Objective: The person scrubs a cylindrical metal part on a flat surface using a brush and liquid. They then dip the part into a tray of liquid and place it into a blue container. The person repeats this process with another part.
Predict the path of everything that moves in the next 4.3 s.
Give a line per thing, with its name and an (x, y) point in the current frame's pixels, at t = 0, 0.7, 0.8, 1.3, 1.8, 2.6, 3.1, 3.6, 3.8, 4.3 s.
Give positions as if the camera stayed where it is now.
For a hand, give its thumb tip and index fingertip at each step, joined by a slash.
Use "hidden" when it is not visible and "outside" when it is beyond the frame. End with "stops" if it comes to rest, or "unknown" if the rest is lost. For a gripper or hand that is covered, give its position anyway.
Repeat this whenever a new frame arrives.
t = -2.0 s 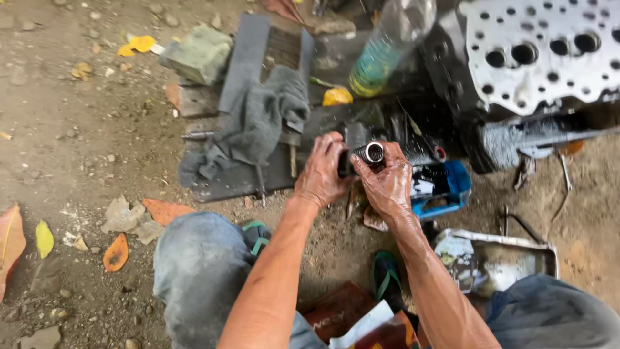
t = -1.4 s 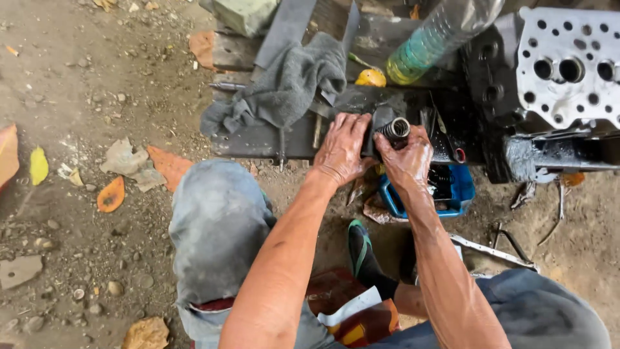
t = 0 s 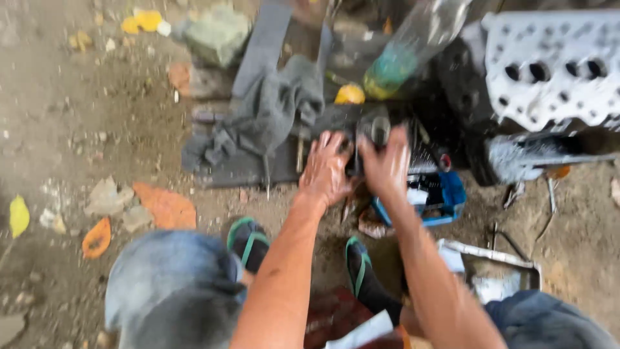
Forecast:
metal coil valve spring: (378, 132) (378, 155) (378, 152) (376, 128) (373, 142) (379, 118) (374, 156) (378, 113) (399, 133) (386, 148)
right hand: (357, 141)/(389, 129) (355, 163)/(387, 153) (358, 155)/(390, 145) (361, 137)/(376, 138) (357, 150)/(388, 142) (360, 128)/(387, 122) (352, 164)/(382, 152) (359, 125)/(378, 120) (378, 148)/(396, 140) (366, 160)/(382, 142)

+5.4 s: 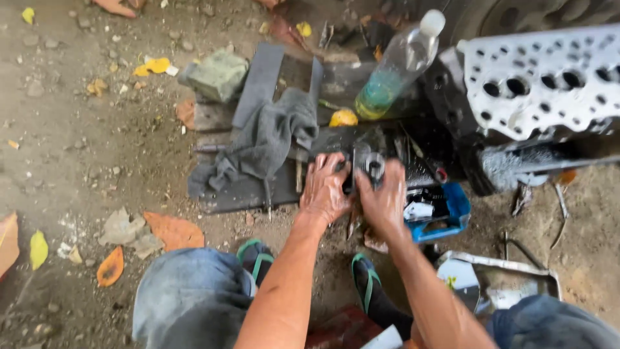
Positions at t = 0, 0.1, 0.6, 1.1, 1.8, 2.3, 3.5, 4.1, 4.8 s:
metal coil valve spring: (374, 168) (374, 140) (371, 171) (375, 135) (370, 144) (362, 172) (370, 136) (369, 154) (380, 124)
left hand: (355, 182)/(350, 166) (356, 195)/(350, 167) (354, 176)/(351, 162) (354, 192)/(350, 165) (353, 194)/(349, 167) (349, 181)/(349, 164) (353, 187)/(348, 162) (354, 192)/(349, 168) (362, 192)/(354, 163)
right hand: (358, 172)/(388, 158) (357, 145)/(376, 139) (350, 178)/(372, 166) (356, 143)/(381, 138) (352, 155)/(370, 148) (347, 178)/(370, 173) (352, 144)/(376, 141) (348, 163)/(369, 157) (364, 140)/(381, 133)

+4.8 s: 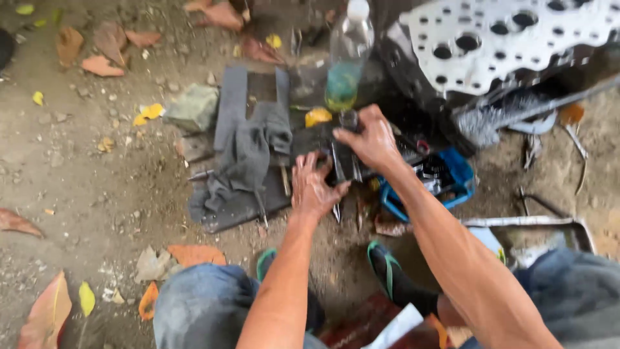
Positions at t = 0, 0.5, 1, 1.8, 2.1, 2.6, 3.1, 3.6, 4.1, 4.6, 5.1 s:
metal coil valve spring: (350, 121) (345, 161) (338, 151) hidden hidden (340, 146) (337, 140) (340, 149) (343, 159) (337, 146) (342, 139)
left hand: (347, 187)/(334, 162) (344, 188)/(332, 164) (339, 183)/(332, 170) (340, 182)/(335, 173) (337, 180)/(331, 170) (343, 186)/(334, 172) (345, 188)/(333, 177) (338, 181)/(331, 177) (338, 181)/(331, 176) (343, 188)/(332, 175) (343, 190)/(333, 168)
right hand: (338, 140)/(354, 129) (346, 173)/(344, 153) (327, 150)/(337, 144) (327, 139)/(337, 139) (330, 161)/(340, 161) (324, 153)/(348, 136) (323, 139)/(344, 135) (330, 158)/(351, 150) (331, 159)/(351, 155) (326, 147)/(348, 141) (323, 143)/(350, 130)

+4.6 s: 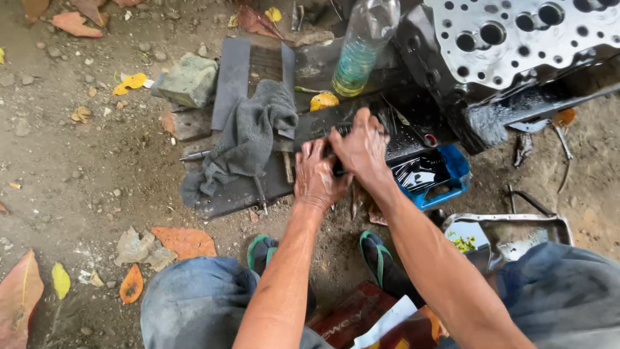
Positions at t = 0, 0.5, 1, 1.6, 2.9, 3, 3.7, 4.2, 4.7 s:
metal coil valve spring: (344, 131) (352, 123) (351, 154) hidden (387, 139) (373, 148) (365, 156) (364, 152) (360, 132)
right hand: (333, 131)/(356, 127) (332, 127)/(360, 115) (335, 155)/(363, 147) (331, 113)/(358, 101) (369, 139)/(377, 136) (347, 159)/(366, 149) (348, 161)/(361, 159) (347, 161)/(362, 159) (344, 146)/(360, 139)

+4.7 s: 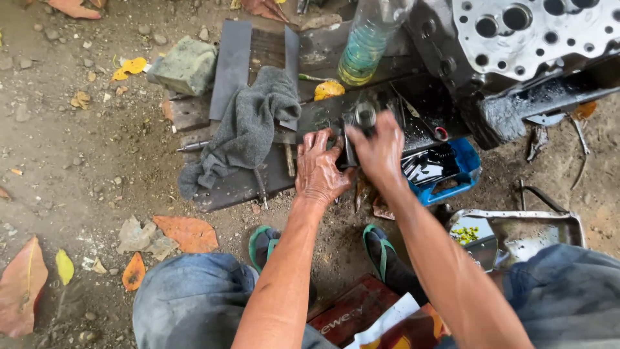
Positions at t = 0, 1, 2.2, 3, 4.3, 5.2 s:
metal coil valve spring: (364, 117) (365, 137) (364, 103) (366, 89) (368, 142) (366, 104)
right hand: (347, 132)/(364, 125) (345, 152)/(364, 124) (343, 111)/(363, 109) (348, 100)/(368, 103) (350, 148)/(369, 136) (345, 118)/(367, 110)

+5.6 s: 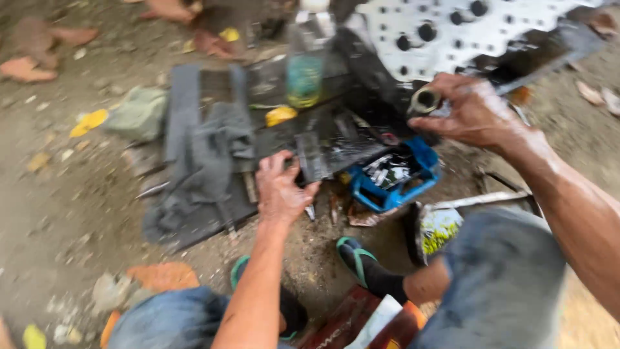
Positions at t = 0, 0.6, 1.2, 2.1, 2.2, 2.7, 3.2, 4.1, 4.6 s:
metal coil valve spring: (426, 101) (439, 241) hidden hidden hidden hidden (485, 222) (589, 220) (436, 174)
left hand: (315, 186)/(301, 164) (293, 184)/(280, 173) (288, 185)/(279, 168) (288, 186)/(279, 166) (289, 187)/(280, 166) (293, 184)/(283, 166) (285, 177)/(269, 169) (293, 185)/(283, 164) (305, 190)/(295, 166)
right hand: (419, 124)/(426, 97) (444, 243)/(447, 231) (423, 231)/(442, 219) (432, 236)/(435, 238) (431, 234)/(430, 237) (424, 228)/(430, 236) (498, 226)/(495, 222) (559, 201)/(582, 202) (425, 177)/(431, 168)

